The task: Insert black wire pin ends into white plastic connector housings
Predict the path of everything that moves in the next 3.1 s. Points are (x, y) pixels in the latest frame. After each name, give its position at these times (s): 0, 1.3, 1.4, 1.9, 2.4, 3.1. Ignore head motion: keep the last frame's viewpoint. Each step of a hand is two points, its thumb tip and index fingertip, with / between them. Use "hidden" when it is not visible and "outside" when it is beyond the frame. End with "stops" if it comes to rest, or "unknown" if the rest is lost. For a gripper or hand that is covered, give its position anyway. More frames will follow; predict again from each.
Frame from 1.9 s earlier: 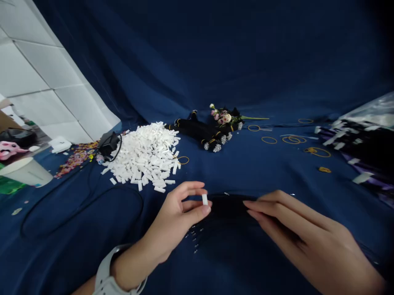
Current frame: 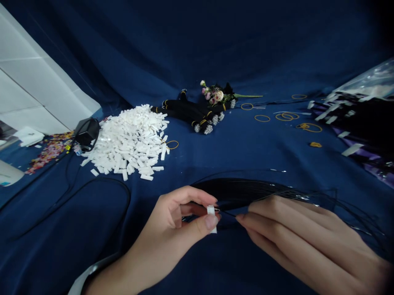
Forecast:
white plastic connector housing: (212, 219) (212, 235) (213, 236) (215, 233) (216, 234) (223, 251)
small bunch of black wires: (295, 198) (299, 212) (298, 213) (307, 216) (304, 218) (317, 233)
left hand: (225, 215)/(219, 206) (229, 220)/(218, 212) (234, 225)/(221, 215) (238, 227)/(225, 208) (234, 229)/(225, 212) (244, 259)/(235, 230)
right hand: (268, 235)/(249, 233) (273, 253)/(235, 245) (266, 264)/(228, 253) (246, 221)/(238, 236) (247, 226)/(239, 237) (248, 233)/(241, 248)

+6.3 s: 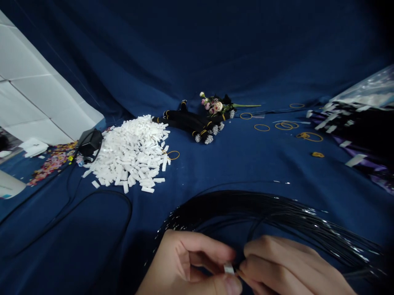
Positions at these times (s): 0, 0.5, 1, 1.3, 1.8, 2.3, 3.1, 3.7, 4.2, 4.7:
white plastic connector housing: hidden (219, 265) (168, 182) (178, 194) (192, 207) (207, 230) (210, 234) (215, 248) (196, 213) (200, 218)
small bunch of black wires: hidden (317, 237) (198, 157) (196, 159) (226, 176) (247, 186) (247, 191) (249, 192) (242, 185) (243, 184)
black wire with pin ends: hidden hidden hidden hidden hidden (270, 197) (268, 201) (268, 210) (256, 193) (261, 200)

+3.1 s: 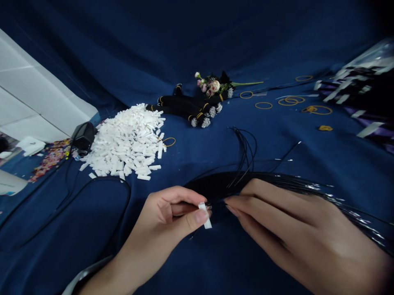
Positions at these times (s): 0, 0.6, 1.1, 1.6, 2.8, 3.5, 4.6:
white plastic connector housing: (205, 215) (211, 228) (192, 195) (195, 200) (205, 213) (209, 217) (190, 194)
small bunch of black wires: (245, 168) (247, 169) (240, 163) (240, 161) (256, 169) (260, 170) (241, 164)
black wire with pin ends: (268, 176) (268, 186) (255, 170) (260, 176) hidden hidden hidden
left hand: (211, 208)/(206, 201) (221, 226)/(215, 211) (197, 188)/(196, 182) (199, 190)/(199, 197) (208, 201)/(209, 208) (208, 204)/(208, 212) (194, 184)/(191, 191)
right hand: (243, 209)/(227, 207) (241, 219)/(244, 243) (227, 229)/(209, 229) (236, 214)/(227, 219) (239, 212)/(233, 215) (241, 222)/(228, 217) (227, 211)/(225, 218)

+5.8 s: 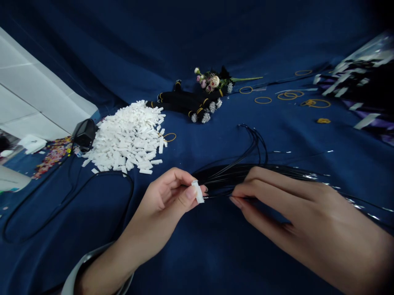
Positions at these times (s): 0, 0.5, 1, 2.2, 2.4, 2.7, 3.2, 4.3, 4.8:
white plastic connector housing: (198, 193) (197, 190) (205, 199) (190, 180) (192, 181) (191, 181) (196, 187) (210, 203) (179, 173)
small bunch of black wires: (251, 156) (250, 156) (254, 161) (241, 153) (240, 154) (240, 154) (250, 151) (258, 162) (231, 151)
black wire with pin ends: (271, 170) (271, 171) (275, 171) (266, 157) (265, 159) (264, 158) hidden hidden hidden
left hand: (201, 180)/(198, 186) (201, 181)/(198, 187) (208, 189)/(207, 197) (193, 175)/(190, 179) (197, 179)/(196, 175) (196, 180)/(195, 180) (201, 181)/(197, 180) (216, 195)/(215, 199) (186, 168)/(181, 167)
right hand: (240, 198)/(237, 202) (238, 198)/(236, 202) (231, 204)/(229, 210) (215, 209)/(206, 207) (223, 211)/(212, 209) (234, 215)/(228, 221) unknown

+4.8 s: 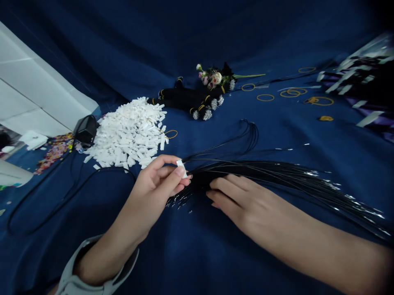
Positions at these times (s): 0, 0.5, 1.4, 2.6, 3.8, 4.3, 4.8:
white plastic connector housing: (182, 169) (189, 175) (195, 182) (205, 192) hidden hidden hidden
small bunch of black wires: (234, 147) (238, 150) (245, 152) (259, 153) hidden hidden hidden
black wire with pin ends: hidden (260, 177) (265, 164) (275, 170) hidden hidden hidden
left hand: (188, 163)/(183, 163) (194, 169)/(190, 167) (201, 177)/(198, 175) (212, 186)/(211, 188) unknown
right hand: (228, 201)/(214, 203) (232, 206)/(228, 213) (238, 193)/(235, 197) (234, 203)/(226, 214) outside (331, 113)/(355, 64) (231, 198)/(230, 203)

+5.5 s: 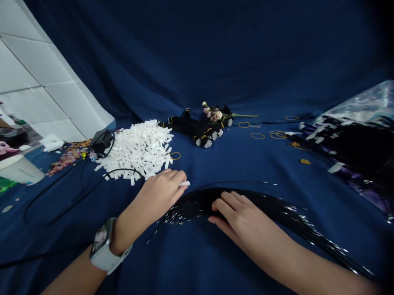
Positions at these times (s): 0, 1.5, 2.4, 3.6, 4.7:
white plastic connector housing: (184, 184) (212, 218) (213, 224) (200, 206) (205, 215)
left hand: (184, 182)/(183, 187) (216, 215)/(213, 218) (215, 223)/(217, 229) (205, 201)/(201, 203) (209, 211)/(207, 215)
right hand: (212, 213)/(217, 215) (237, 215)/(234, 219) (233, 218)/(230, 225) (229, 211)/(225, 214) (230, 211)/(225, 214)

